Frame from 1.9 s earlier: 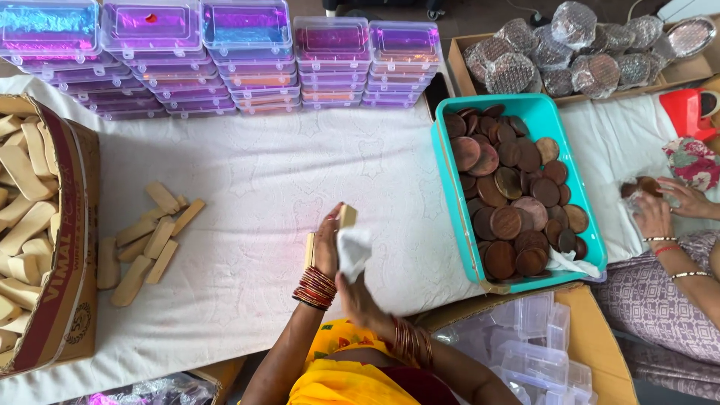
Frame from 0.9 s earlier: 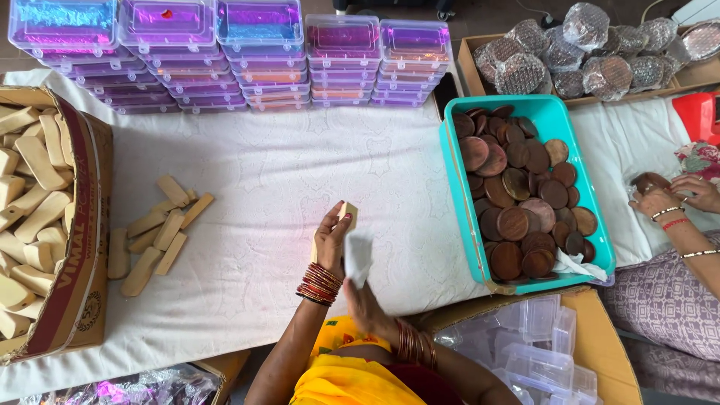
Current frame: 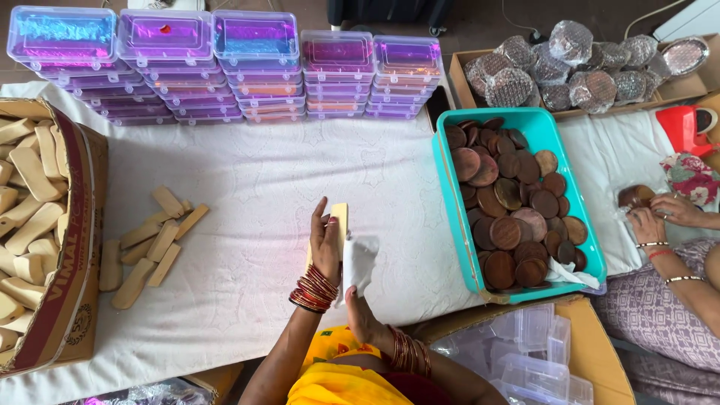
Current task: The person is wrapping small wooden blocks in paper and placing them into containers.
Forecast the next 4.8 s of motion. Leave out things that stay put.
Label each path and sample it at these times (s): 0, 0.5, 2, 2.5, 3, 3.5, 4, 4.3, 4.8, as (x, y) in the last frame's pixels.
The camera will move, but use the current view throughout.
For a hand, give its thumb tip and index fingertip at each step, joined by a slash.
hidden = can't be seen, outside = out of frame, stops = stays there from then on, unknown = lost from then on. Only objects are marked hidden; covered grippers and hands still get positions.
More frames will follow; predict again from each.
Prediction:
pale wooden block: (339, 228) (335, 227) (343, 228) (345, 229) (360, 229) (364, 230) (364, 228) (356, 228) (355, 226)
white wiping cloth: (359, 263) (352, 262) (355, 267) (355, 265) (368, 260) (371, 257) (376, 240) (364, 265) (363, 264)
left hand: (332, 220)/(330, 200) (327, 223)/(329, 206) (333, 225)/(337, 207) (334, 226)/(339, 209) (349, 227)/(355, 211) (353, 230)/(359, 215) (354, 229)/(361, 213) (348, 224)/(352, 208) (346, 222)/(353, 207)
right hand: (357, 285)/(353, 268) (348, 283)/(347, 264) (344, 283)/(355, 254) (345, 281)/(349, 258) (356, 280)/(349, 274) (359, 273)/(371, 248) (361, 258)/(366, 234) (351, 283)/(356, 250) (349, 286)/(360, 255)

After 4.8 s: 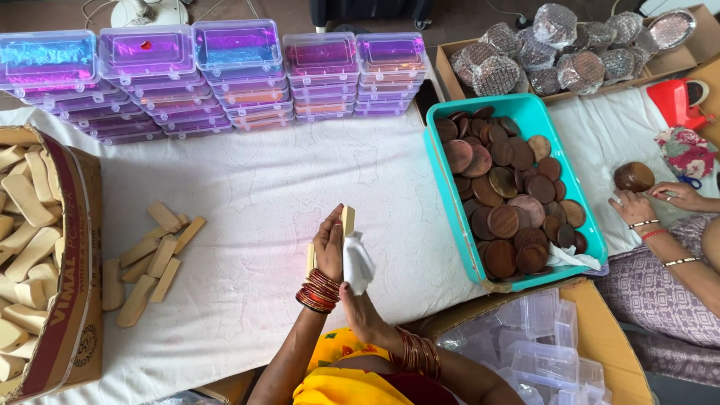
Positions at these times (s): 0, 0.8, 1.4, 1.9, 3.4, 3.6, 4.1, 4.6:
pale wooden block: (348, 227) (349, 226) (342, 226) (350, 225) hidden (359, 237) stops
white wiping cloth: (358, 264) (361, 251) (351, 259) (359, 249) (364, 236) (379, 212) (378, 210) (376, 205)
left hand: (339, 224)/(344, 208) (339, 224)/(345, 209) (325, 222)/(337, 207) (334, 225)/(343, 205) (328, 231)/(346, 209) (337, 228)/(359, 209) (335, 228)/(357, 208) (330, 231)/(351, 203)
right hand: (344, 288)/(354, 256) (348, 274)/(354, 247) (339, 278)/(350, 245) (348, 268)/(349, 238) (349, 258)/(346, 229) (370, 227)/(371, 220) (371, 231)/(360, 219) (368, 230)/(367, 209)

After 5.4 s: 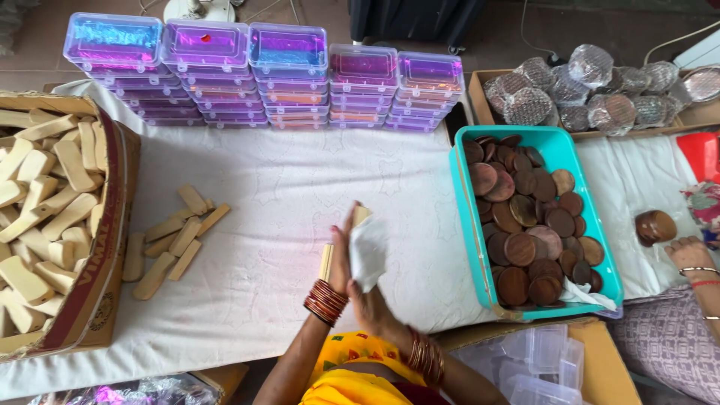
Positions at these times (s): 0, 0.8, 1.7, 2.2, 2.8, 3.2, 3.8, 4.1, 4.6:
pale wooden block: (359, 222) (363, 236) (375, 247) (349, 240) (366, 255) (366, 247) (366, 236) (366, 230) (363, 223)
white wiping cloth: (368, 251) (386, 230) (400, 217) (430, 197) (373, 223) (351, 235) (358, 224) (368, 253) (360, 252)
left hand: (332, 230)/(354, 202) (336, 231)/(361, 205) (371, 242)/(370, 211) (338, 232)/(341, 209) (350, 236)/(362, 218) (334, 233)/(346, 213) (337, 244)/(355, 225) (336, 238)/(356, 212) (358, 229)/(348, 200)
right hand: (353, 283)/(348, 236) (370, 256)/(368, 229) (384, 242)/(376, 223) (428, 207)/(424, 203) (371, 260)/(372, 220) (366, 277)/(369, 239) (376, 250)/(379, 217) (379, 252)/(375, 232) (373, 275)/(366, 252)

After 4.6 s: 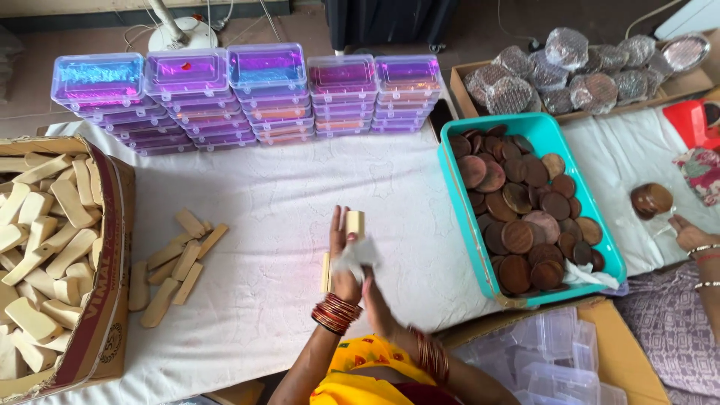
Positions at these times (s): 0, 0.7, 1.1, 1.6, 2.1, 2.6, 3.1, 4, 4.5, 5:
pale wooden block: (354, 230) (361, 238) (352, 234) (349, 230) (357, 231) (347, 231) (356, 228) (363, 226) (366, 227) (371, 232)
white wiping cloth: (357, 259) (370, 247) (370, 276) (372, 274) (376, 268) (363, 269) (372, 262) (377, 242) (380, 246) (387, 239)
left hand: (350, 236)/(338, 208) (365, 253)/(352, 221) (354, 236)/(343, 209) (343, 232)/(332, 204) (350, 233)/(348, 210) (341, 233)/(337, 210) (348, 229)/(348, 207) (356, 232)/(356, 211) (358, 234)/(362, 212) (363, 234)/(367, 213)
right hand: (371, 280)/(363, 259) (377, 268)/(366, 248) (366, 292)/(350, 283) (366, 289)/(365, 268) (368, 288)/(365, 259) (353, 292)/(352, 267) (363, 285)/(359, 260) (366, 266)/(372, 237) (371, 259)/(377, 231) (372, 263)/(377, 239)

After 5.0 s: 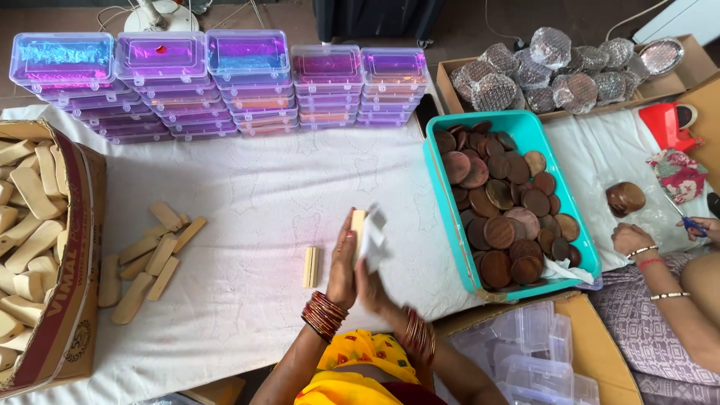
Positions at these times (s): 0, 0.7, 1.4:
pale wooden block: (358, 231) (341, 227) (364, 249)
white wiping cloth: (374, 237) (351, 264) (380, 225)
left hand: (350, 233)/(354, 211) (333, 232)/(334, 214) (350, 245)/(358, 223)
right hand: (359, 262)/(364, 237) (342, 293)/(345, 258) (367, 250)/(370, 221)

